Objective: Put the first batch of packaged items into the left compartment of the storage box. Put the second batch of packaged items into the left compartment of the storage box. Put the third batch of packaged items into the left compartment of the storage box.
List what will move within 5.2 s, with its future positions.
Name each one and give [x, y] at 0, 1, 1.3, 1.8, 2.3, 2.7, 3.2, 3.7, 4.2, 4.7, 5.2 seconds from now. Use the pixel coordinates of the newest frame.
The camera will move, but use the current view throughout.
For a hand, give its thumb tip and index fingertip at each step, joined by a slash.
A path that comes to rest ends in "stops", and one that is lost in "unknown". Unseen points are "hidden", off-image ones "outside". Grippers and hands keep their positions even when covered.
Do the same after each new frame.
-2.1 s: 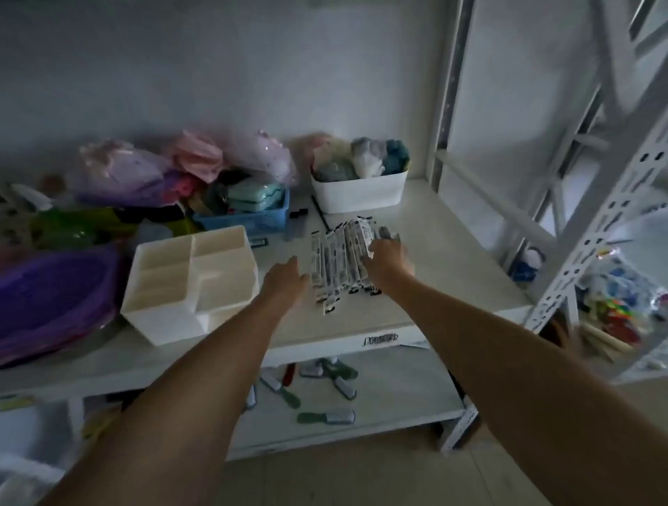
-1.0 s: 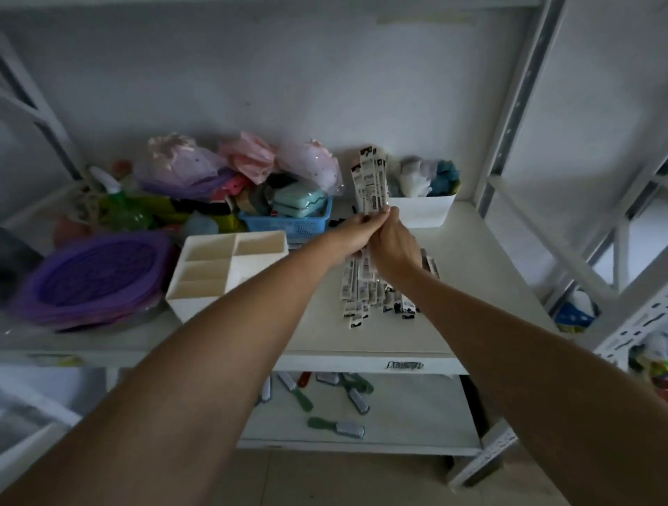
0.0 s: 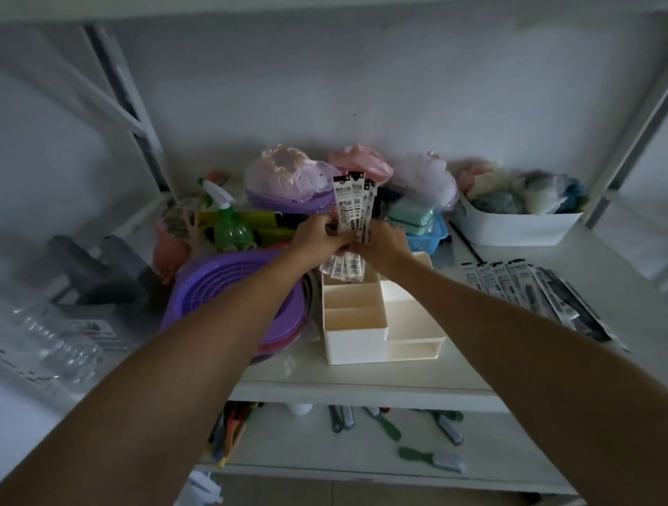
bundle of white pen refill packets: [350, 224] [353, 270] [353, 271] [353, 271] [353, 271] [353, 271] [353, 271] [353, 271] hidden hidden hidden
thin bundle of pen refill packets: hidden hidden hidden hidden [548, 301] [541, 300] [544, 253] [374, 235] [372, 258] [372, 265] hidden
left hand: [361, 235]/[349, 230] [347, 258]/[356, 227] [375, 240]/[371, 196] [511, 271]/[503, 268] [578, 324]/[550, 309] [581, 321]/[557, 319] [559, 293]/[542, 296] [391, 218]/[384, 192] [385, 272]/[365, 232] [541, 299]/[532, 293] [576, 323]/[554, 318]
right hand: [340, 243]/[351, 236] [354, 271]/[361, 234] [375, 260]/[399, 215] [534, 281]/[525, 276] [585, 319]/[565, 314] [585, 321]/[571, 319] [564, 252]/[578, 268] [376, 242]/[373, 244] [432, 270]/[433, 256] [550, 292]/[542, 286] [579, 321]/[575, 322]

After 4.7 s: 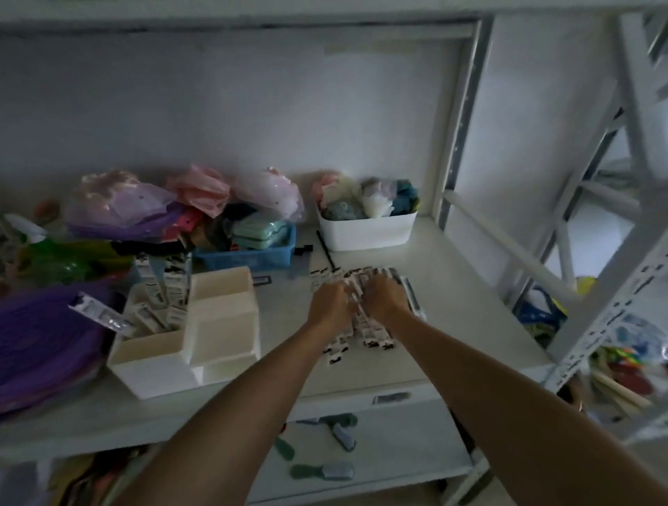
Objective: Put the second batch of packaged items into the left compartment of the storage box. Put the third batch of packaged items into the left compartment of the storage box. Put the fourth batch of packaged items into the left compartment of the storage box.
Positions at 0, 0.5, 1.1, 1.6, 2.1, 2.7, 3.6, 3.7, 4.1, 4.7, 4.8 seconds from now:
bundle of white and grey refill packets: hidden [387, 297] [311, 230] [153, 245] [150, 269] [149, 286] hidden hidden hidden hidden hidden
thick bundle of pen refill packets: hidden hidden hidden hidden hidden hidden hidden hidden [352, 307] [331, 275] [319, 262]
left hand: [352, 299]/[352, 294] [395, 317]/[382, 314] [325, 263]/[314, 248] [157, 276]/[145, 268] [151, 297]/[145, 314] [124, 285]/[129, 277] [233, 272]/[253, 254] [281, 285]/[290, 273] [355, 319]/[341, 310] [340, 298]/[332, 286] [325, 290]/[321, 277]
right hand: [364, 291]/[364, 286] [399, 314]/[395, 316] [323, 257]/[325, 259] [168, 279]/[173, 286] [137, 289]/[153, 281] [160, 292]/[166, 293] [285, 262]/[296, 244] [323, 279]/[327, 267] [361, 315]/[369, 313] [346, 281]/[349, 292] [335, 270]/[335, 275]

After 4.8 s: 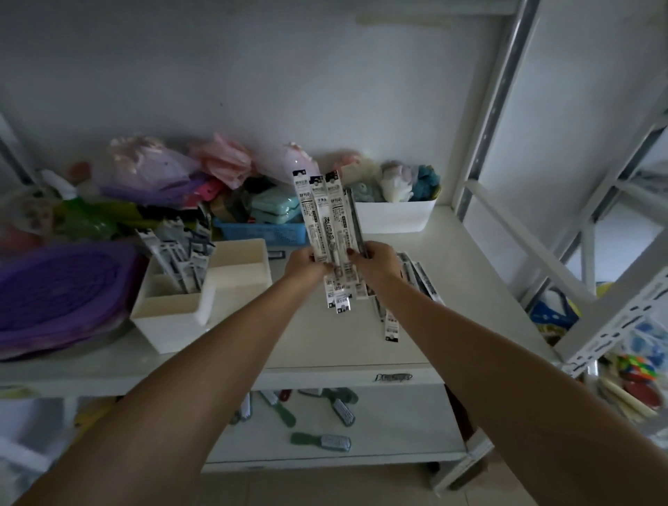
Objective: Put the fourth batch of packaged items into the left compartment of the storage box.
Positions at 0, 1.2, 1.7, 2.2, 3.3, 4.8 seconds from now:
thick bundle of pen refill packets: [332, 240] [149, 229] [162, 240] [150, 249] [163, 250] [168, 260]
left hand: [336, 268]/[333, 255] [166, 254]/[158, 234] [156, 220]/[163, 213] [135, 241]/[151, 228] [171, 206]/[182, 207] [123, 191]/[153, 194]
right hand: [348, 249]/[347, 254] [171, 241]/[169, 257] [189, 237]/[195, 262] [157, 225]/[165, 206] [162, 199]/[157, 200] [164, 197]/[186, 167]

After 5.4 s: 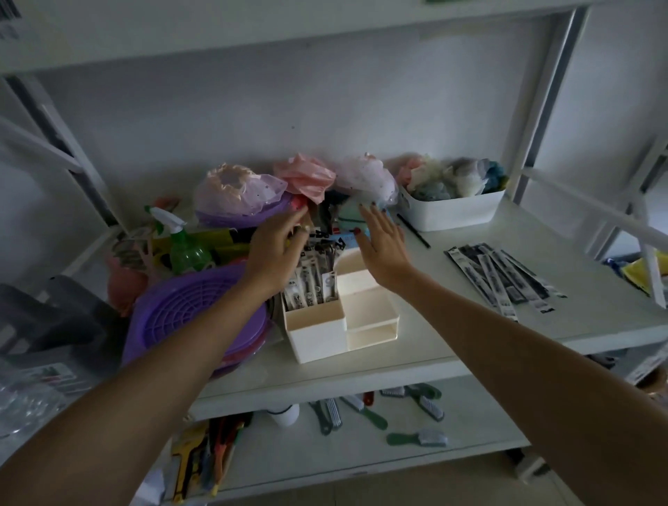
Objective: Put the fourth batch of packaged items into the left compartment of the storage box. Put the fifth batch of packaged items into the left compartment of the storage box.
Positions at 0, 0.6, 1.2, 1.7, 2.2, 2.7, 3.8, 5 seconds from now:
bundle of black and white refill packets: hidden hidden [494, 279] [476, 228] [396, 209] [316, 208] [325, 275] [330, 273]
left hand: [305, 223]/[304, 202] [481, 274]/[469, 269] [517, 293]/[503, 296] [506, 252]/[496, 248] [411, 234]/[405, 224] [326, 216]/[322, 214] [312, 304]/[289, 298] [325, 310]/[290, 297]
right hand: [355, 227]/[359, 205] [527, 278]/[514, 263] [520, 286]/[511, 285] [504, 257]/[497, 249] [420, 256]/[415, 240] [378, 240]/[377, 229] [360, 177]/[358, 174] [371, 176]/[369, 168]

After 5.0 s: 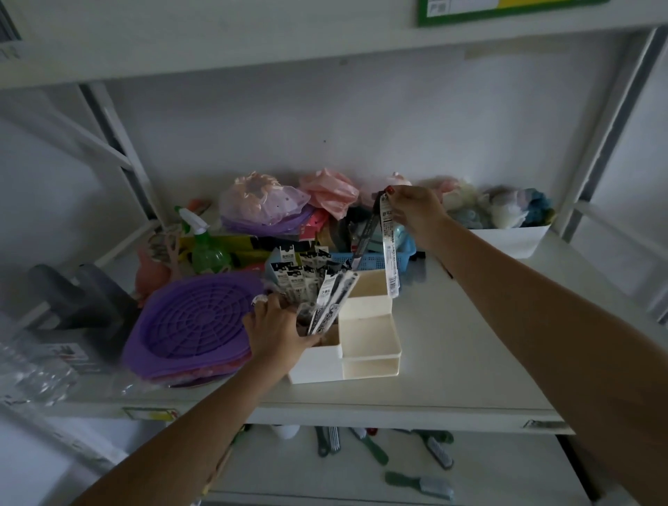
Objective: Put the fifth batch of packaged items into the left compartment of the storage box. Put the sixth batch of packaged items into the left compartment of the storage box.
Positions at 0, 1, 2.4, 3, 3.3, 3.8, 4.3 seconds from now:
bundle of black and white refill packets: [334, 295] [296, 299] [325, 314] [325, 314] [325, 314] hidden hidden
bundle of dark and white refill packets: [534, 320] [534, 320] [548, 315] [531, 332] [510, 315] [329, 264] [299, 299]
left hand: [323, 333]/[292, 314] [295, 292]/[297, 297] [560, 331]/[550, 328] [529, 356]/[511, 345] [505, 333]/[497, 328] [350, 265]/[325, 246] [310, 300]/[300, 314]
right hand: [388, 200]/[386, 191] [296, 237]/[285, 234] [541, 324]/[550, 336] [528, 350]/[538, 349] [503, 342]/[507, 346] [327, 304]/[321, 315] [311, 277]/[309, 236]

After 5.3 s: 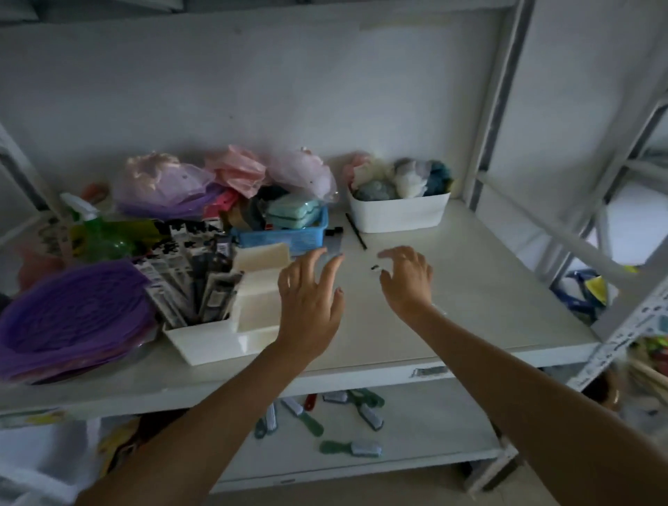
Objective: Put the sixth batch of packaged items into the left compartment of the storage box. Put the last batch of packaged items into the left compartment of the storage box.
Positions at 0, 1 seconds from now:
left hand: [334, 289]/[335, 257] [393, 260]/[402, 263]
right hand: [388, 274]/[381, 254] [423, 319]/[428, 309]

